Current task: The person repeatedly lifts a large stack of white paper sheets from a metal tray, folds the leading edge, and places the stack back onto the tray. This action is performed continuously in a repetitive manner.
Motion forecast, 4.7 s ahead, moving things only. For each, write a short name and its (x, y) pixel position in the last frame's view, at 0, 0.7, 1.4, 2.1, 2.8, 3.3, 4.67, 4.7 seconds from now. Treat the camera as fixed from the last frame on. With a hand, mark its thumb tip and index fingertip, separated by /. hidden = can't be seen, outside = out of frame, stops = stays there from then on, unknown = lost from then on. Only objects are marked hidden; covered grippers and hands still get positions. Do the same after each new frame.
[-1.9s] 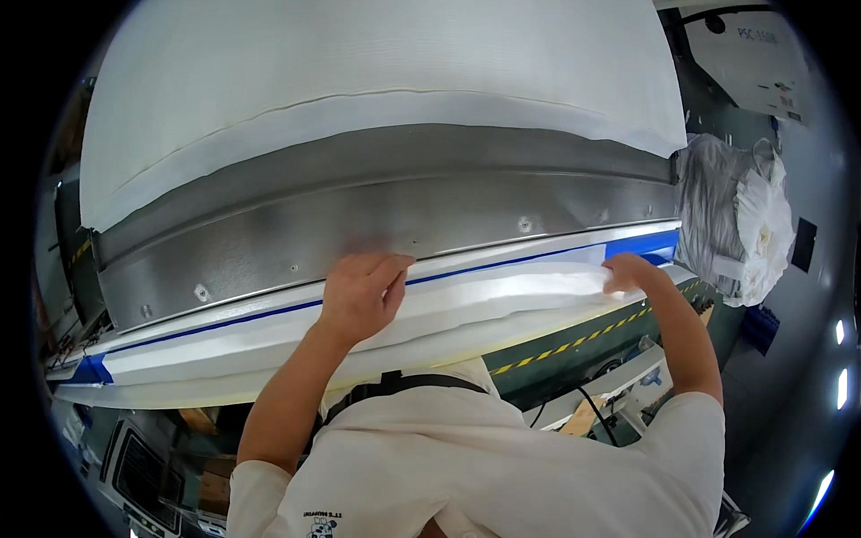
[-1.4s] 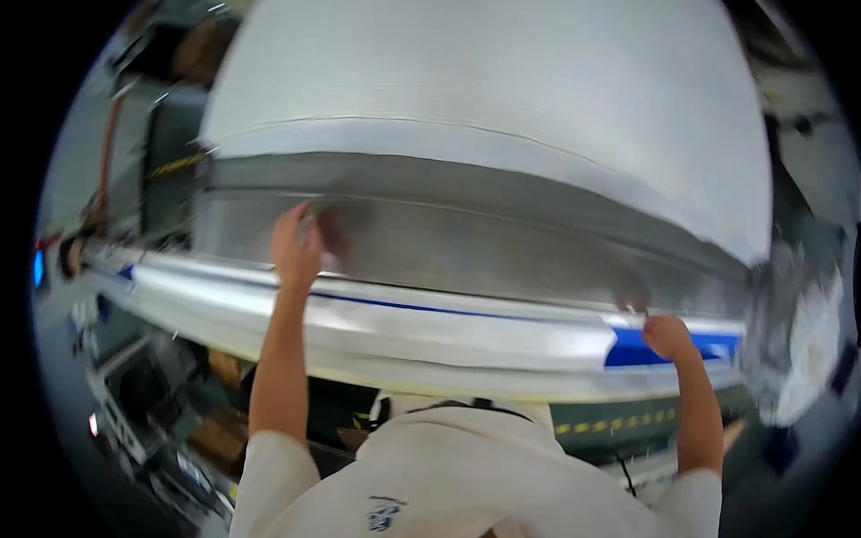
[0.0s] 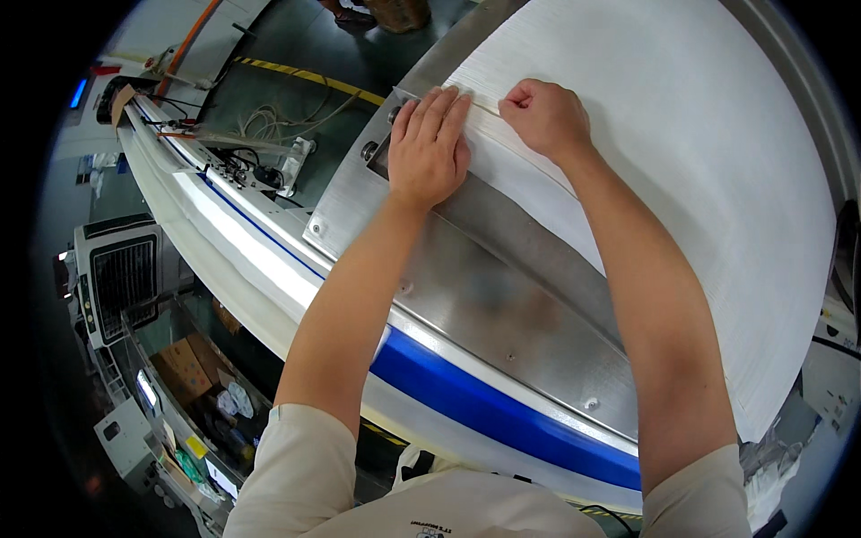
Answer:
bundle of folded white paper: (549, 199) (554, 203) (622, 298) (637, 353) (572, 359) (486, 415) (518, 413) (516, 412)
left hand: (456, 136)/(466, 100) (453, 144)/(455, 118) (419, 147)/(438, 131) (355, 112)/(361, 104) (244, 178)/(265, 173) (250, 293)/(251, 288) (531, 349)/(539, 338) (528, 347)/(535, 336)
right hand: (506, 105)/(514, 105) (505, 105)/(515, 107) (721, 359)/(712, 372) (741, 442)/(743, 439) (731, 486)/(735, 477) (685, 506)/(685, 509) (666, 480)/(675, 473) (666, 478)/(677, 471)

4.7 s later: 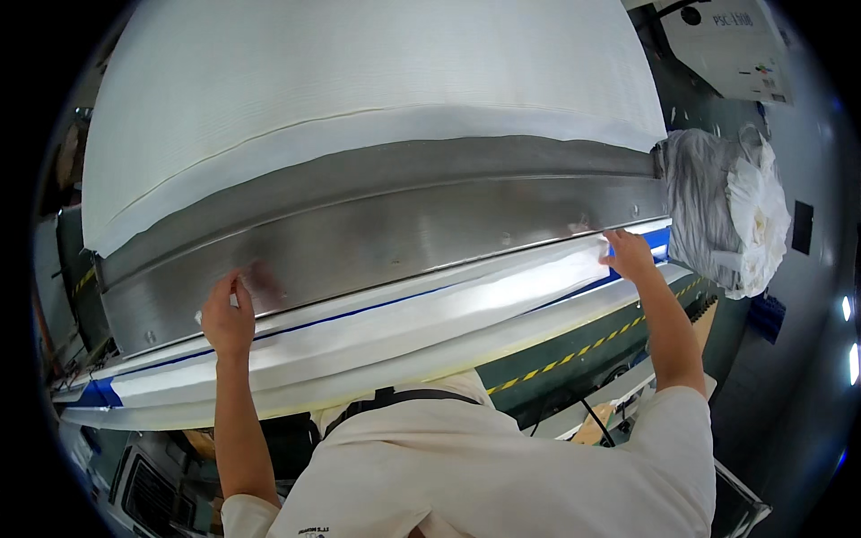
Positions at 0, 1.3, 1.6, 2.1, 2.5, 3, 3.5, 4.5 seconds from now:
bundle of folded white paper: (401, 321) (155, 389) (155, 389) (155, 389) (155, 389) (155, 389) hidden hidden
bundle of folded white paper: hidden hidden hidden (239, 152) (247, 152) (253, 155) (311, 158) (396, 176)
left hand: (238, 284)/(236, 271) (163, 252)/(146, 243) (152, 250)/(134, 239) (114, 224)/(101, 211) (116, 227)/(105, 216) (118, 246)/(108, 239) (118, 242)/(117, 219) (89, 262)/(93, 250)
right hand: (605, 261)/(611, 244) (112, 194)/(119, 185) (115, 182)/(122, 177) (115, 178)/(122, 172) (116, 176)/(122, 171) (112, 179)/(119, 174) (326, 99)/(354, 109) (671, 138)/(666, 131)

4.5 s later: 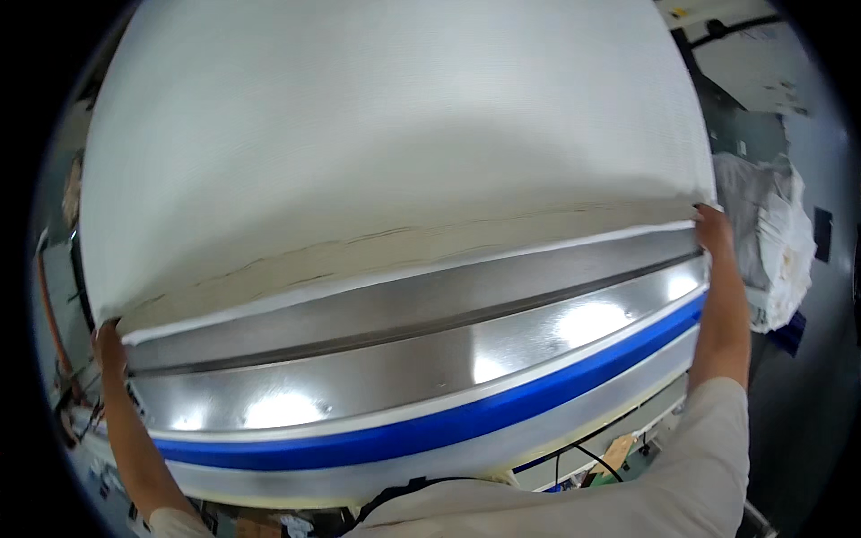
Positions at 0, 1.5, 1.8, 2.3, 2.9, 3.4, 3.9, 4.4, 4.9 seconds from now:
bundle of folded white paper: (410, 253) (396, 402) (436, 401) (418, 400) (282, 440) stops
left hand: (109, 333)/(112, 320) (177, 405)/(168, 394) (287, 376)/(284, 364) (362, 387)/(366, 376) (197, 350)/(184, 338) (176, 328)/(159, 318) (162, 330)/(142, 319) (124, 295)/(109, 284) (124, 295)/(111, 283)
right hand: (700, 216)/(696, 206) (695, 345)/(697, 345) (669, 359)/(670, 342) (620, 359)/(620, 344) (562, 313)/(568, 306) (142, 275)/(150, 265) (120, 253)/(126, 244) stops

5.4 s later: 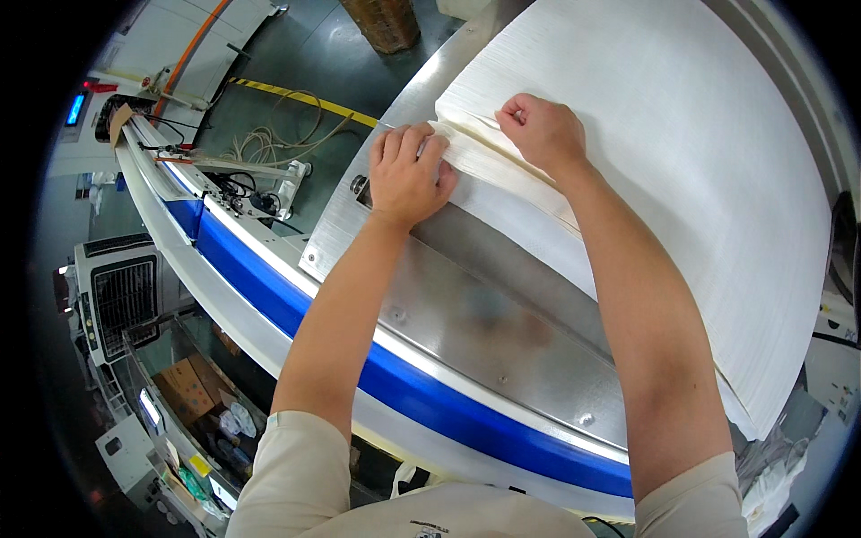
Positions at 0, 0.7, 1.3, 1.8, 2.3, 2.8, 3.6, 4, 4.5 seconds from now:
bundle of folded white paper: (554, 218) (653, 319) (688, 369) (701, 364) (589, 453) (531, 444) (528, 438) (162, 201) (162, 201)
left hand: (443, 162)/(445, 141) (418, 150)/(439, 137) (363, 119)/(371, 116) (359, 103)/(377, 98) (264, 283)/(276, 275) (264, 297)/(262, 294) (561, 391)/(570, 383) (450, 274)/(447, 252) (514, 248)/(507, 218)
right hand: (503, 115)/(509, 117) (733, 369)/(721, 383) (749, 441)/(750, 437) (762, 454)/(765, 446) (710, 505)/(712, 498) (694, 507)/(694, 509) (651, 508)/(651, 491) (664, 467)/(664, 466) (617, 229)/(618, 228)

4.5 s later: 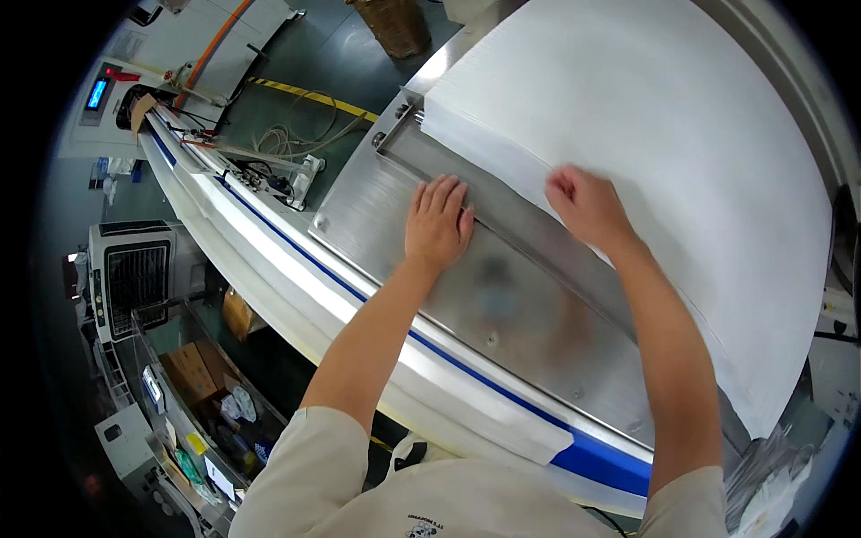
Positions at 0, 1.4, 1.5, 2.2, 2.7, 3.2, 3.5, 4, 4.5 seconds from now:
bundle of folded white paper: hidden (544, 205) (547, 210) (545, 221) (546, 225) (549, 207) (551, 204) (558, 212) (585, 243)
left hand: (468, 210)/(462, 184) (431, 132)/(428, 112) (428, 134)/(430, 114) (387, 124)/(397, 103) (412, 130)/(417, 112) (414, 129)/(420, 107) (415, 128)/(422, 108) (417, 133)/(423, 114) (413, 144)/(418, 123)
right hand: (554, 187)/(559, 189) (487, 91)/(491, 95) (485, 93)/(487, 97) (689, 303)/(693, 298) (490, 130)/(492, 133) (471, 110)/(474, 115) (473, 111)/(479, 114) (473, 110)/(481, 115) (467, 150)/(476, 150)

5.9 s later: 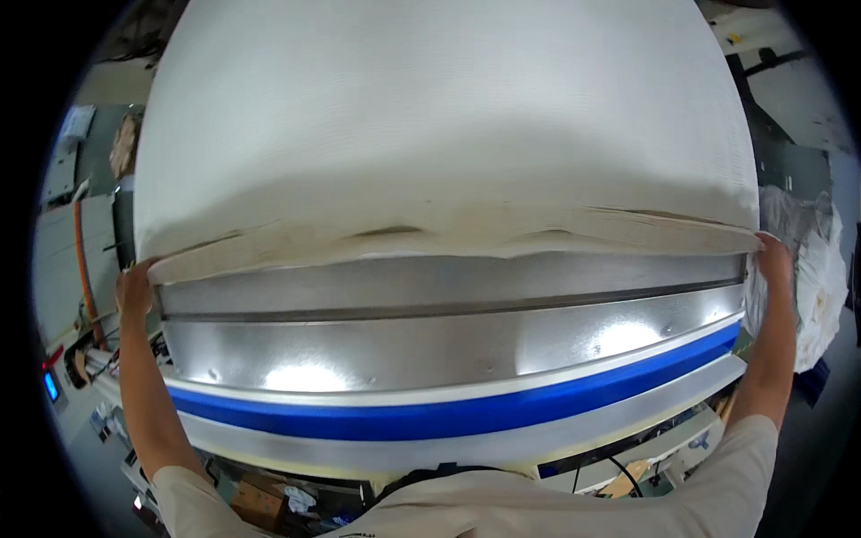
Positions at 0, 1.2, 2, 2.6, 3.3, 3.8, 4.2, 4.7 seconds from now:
bundle of folded white paper: (451, 235) (429, 384) hidden hidden hidden hidden hidden hidden
left hand: (145, 277)/(151, 262) (185, 391)/(182, 388) (219, 361)/(208, 350) (216, 292)/(201, 280) (219, 288)/(207, 275) stops
right hand: (761, 248)/(758, 234) (724, 362)/(724, 361) (660, 365)/(664, 360) (508, 312)/(521, 303) (417, 309)/(440, 274) (410, 311)/(432, 277) (411, 314)/(434, 276) (405, 319)/(431, 281)

